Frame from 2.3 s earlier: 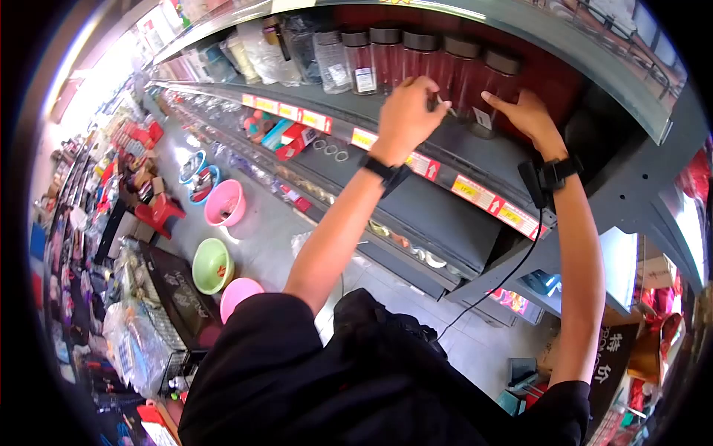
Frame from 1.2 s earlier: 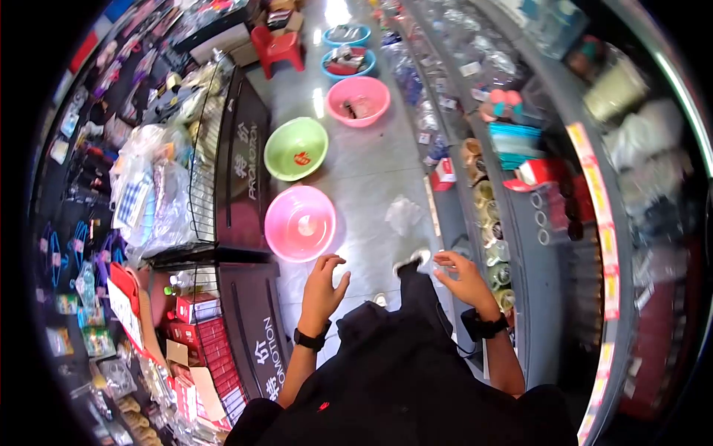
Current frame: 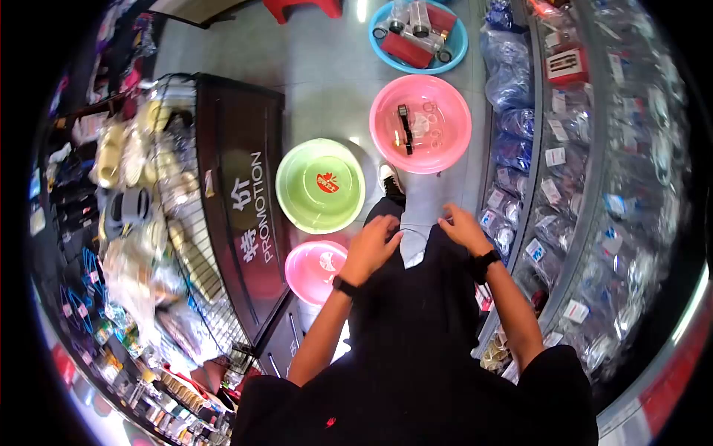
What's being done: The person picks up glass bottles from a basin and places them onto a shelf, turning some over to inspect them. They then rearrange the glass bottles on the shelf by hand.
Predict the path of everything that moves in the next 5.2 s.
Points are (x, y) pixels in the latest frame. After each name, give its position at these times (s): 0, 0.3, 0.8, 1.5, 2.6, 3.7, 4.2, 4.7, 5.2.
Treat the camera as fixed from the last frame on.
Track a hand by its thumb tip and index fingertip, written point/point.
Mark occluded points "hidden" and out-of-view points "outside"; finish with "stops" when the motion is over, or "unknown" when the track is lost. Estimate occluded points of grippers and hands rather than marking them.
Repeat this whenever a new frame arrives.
glass bottle with black-rimmed gold lid: (420, 136) (420, 136) (419, 131) (422, 129) (502, 162) outside outside outside outside
glass bottle with black-rimmed gold lid: (421, 148) (421, 148) (419, 146) (414, 145) (289, 190) outside outside outside outside
left hand: (397, 232)/(392, 225) (402, 152)/(403, 156) (419, 146)/(420, 156) (424, 141)/(413, 146) (298, 195)/(260, 170) outside/(478, 436) outside outside outside
right hand: (439, 221)/(444, 208) (433, 144)/(437, 137) (423, 136)/(416, 127) (431, 137)/(421, 124) (489, 175)/(520, 142) outside outside outside outside

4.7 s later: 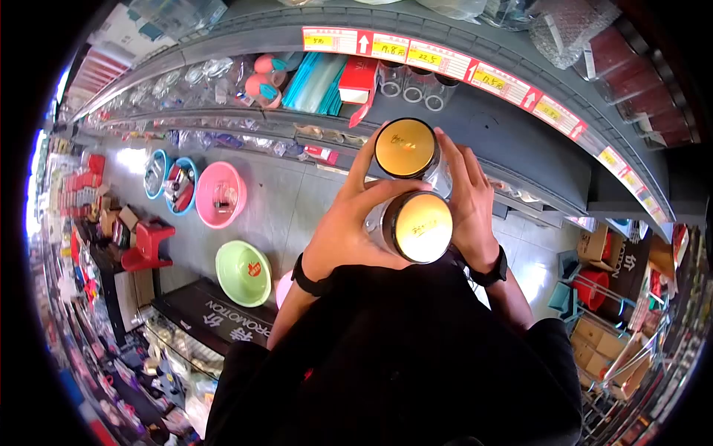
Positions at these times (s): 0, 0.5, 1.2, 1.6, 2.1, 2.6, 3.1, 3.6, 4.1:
glass bottle with black-rimmed gold lid: (419, 159) (417, 177) (430, 176) (476, 122) (471, 97) (464, 90) stops
glass bottle with black-rimmed gold lid: (405, 226) (386, 257) (431, 235) (409, 246) (425, 246) (442, 253) (469, 226) (507, 199) (476, 118)
left hand: (410, 253)/(423, 188) (389, 270)/(405, 202) (428, 253)/(422, 195) (433, 238)/(406, 193) (438, 245)/(405, 210) (445, 254)/(413, 216) (456, 240)/(439, 194) (482, 212)/(477, 164) (493, 140)/(479, 113)
right hand: (419, 191)/(439, 130) (431, 215)/(423, 150) (432, 205)/(438, 160) (471, 140)/(480, 111) (468, 114)/(473, 93) (464, 108)/(470, 88) (477, 225)/(465, 171) (479, 207)/(485, 161) (493, 131)/(507, 110)

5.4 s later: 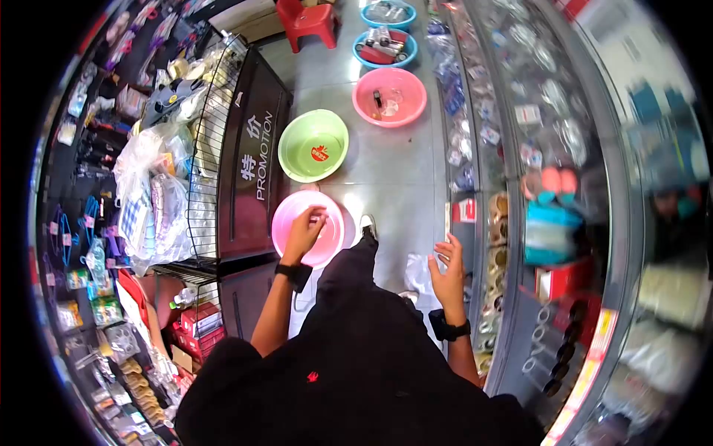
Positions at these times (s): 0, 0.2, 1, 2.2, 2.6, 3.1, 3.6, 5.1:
glass bottle with black-rimmed gold lid: hidden (388, 103) (388, 103) (407, 75) (397, 26) (414, 27) (431, 229) (518, 425)
glass bottle with all-gold lid: hidden (373, 107) (373, 107) (381, 81) (356, 13) (355, 14) (381, 182) (501, 418)
left hand: (324, 215)/(325, 210) (305, 189)/(306, 186) (363, 86)/(367, 82) (378, 84)/(384, 77) (361, 12)/(360, 6) (342, 6)/(374, 9) (348, 187)/(414, 195) (489, 428)/(512, 415)
right hand: (431, 258)/(449, 236) (410, 199)/(414, 185) (396, 99)/(397, 97) (403, 79)/(409, 70) (390, 27)/(396, 18) (395, 24)/(428, 22) (394, 210)/(452, 238) (518, 423)/(530, 425)

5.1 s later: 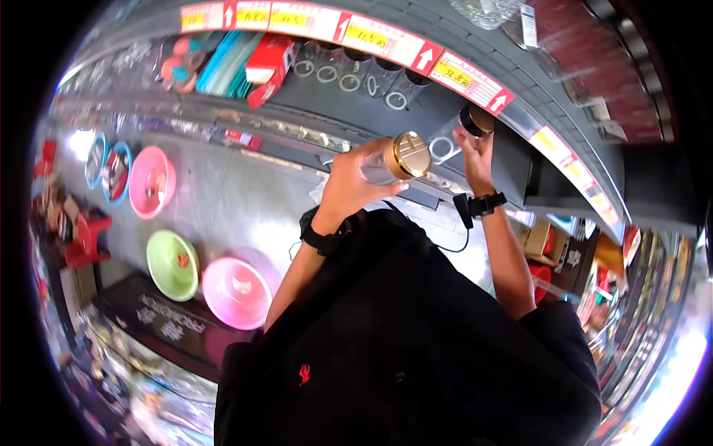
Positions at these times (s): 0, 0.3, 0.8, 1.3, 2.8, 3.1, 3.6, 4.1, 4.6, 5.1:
glass bottle with black-rimmed gold lid: (461, 134) (458, 114) (454, 123) (459, 121) (436, 102) stops
glass bottle with all-gold lid: (393, 161) (408, 156) (440, 164) (450, 156) (417, 147) (425, 170) (465, 173) (470, 122) (463, 112) (495, 132)
left hand: (403, 185)/(394, 141) (423, 176)/(401, 140) (448, 184)/(445, 151) (451, 175)/(457, 141) (433, 170)/(431, 133) (428, 195)/(431, 145) (446, 192)/(437, 161) (466, 150)/(455, 125) (463, 142)/(451, 115) (484, 149)/(481, 123)
right hand: (455, 133)/(473, 115) (448, 117)/(463, 95) (447, 128)/(470, 97) (453, 131)/(467, 104) (456, 111)/(464, 97) (422, 193)/(444, 147) (468, 177)/(490, 160) (472, 116)/(491, 108) (462, 110)/(485, 98) (492, 131)/(514, 119)

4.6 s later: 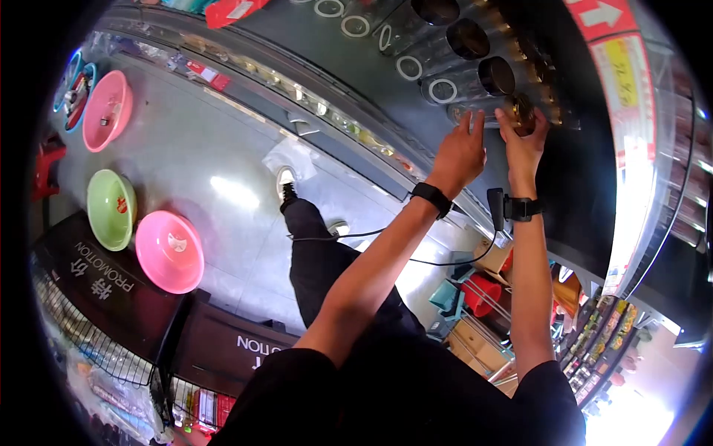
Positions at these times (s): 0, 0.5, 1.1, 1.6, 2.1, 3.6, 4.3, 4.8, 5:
glass bottle with all-gold lid: (496, 114) (523, 152) (545, 150) (545, 138) hidden hidden hidden hidden hidden
left hand: (483, 150)/(480, 112) (503, 167)/(512, 135) (525, 158)/(536, 135) (538, 153)/(551, 134) (529, 214)/(536, 206) unknown
right hand: (498, 111)/(527, 108) (519, 149)/(547, 144) (553, 146)/(566, 149) (550, 124)/(569, 126) (560, 190)/(568, 186) unknown

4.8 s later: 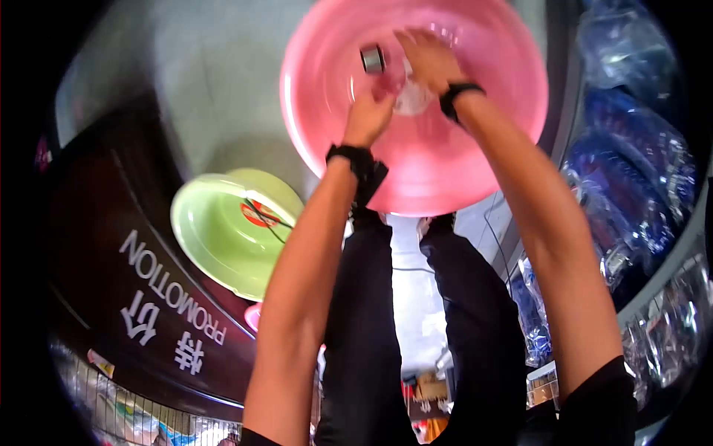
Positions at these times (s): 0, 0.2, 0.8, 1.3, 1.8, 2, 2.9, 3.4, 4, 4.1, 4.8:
glass bottle with dark steel lid: (401, 51) (400, 63) hidden hidden outside outside outside outside outside outside outside
left hand: (395, 99)/(386, 92) (390, 114)/(376, 106) unknown
right hand: (410, 70)/(397, 31) (408, 70)/(396, 50) unknown

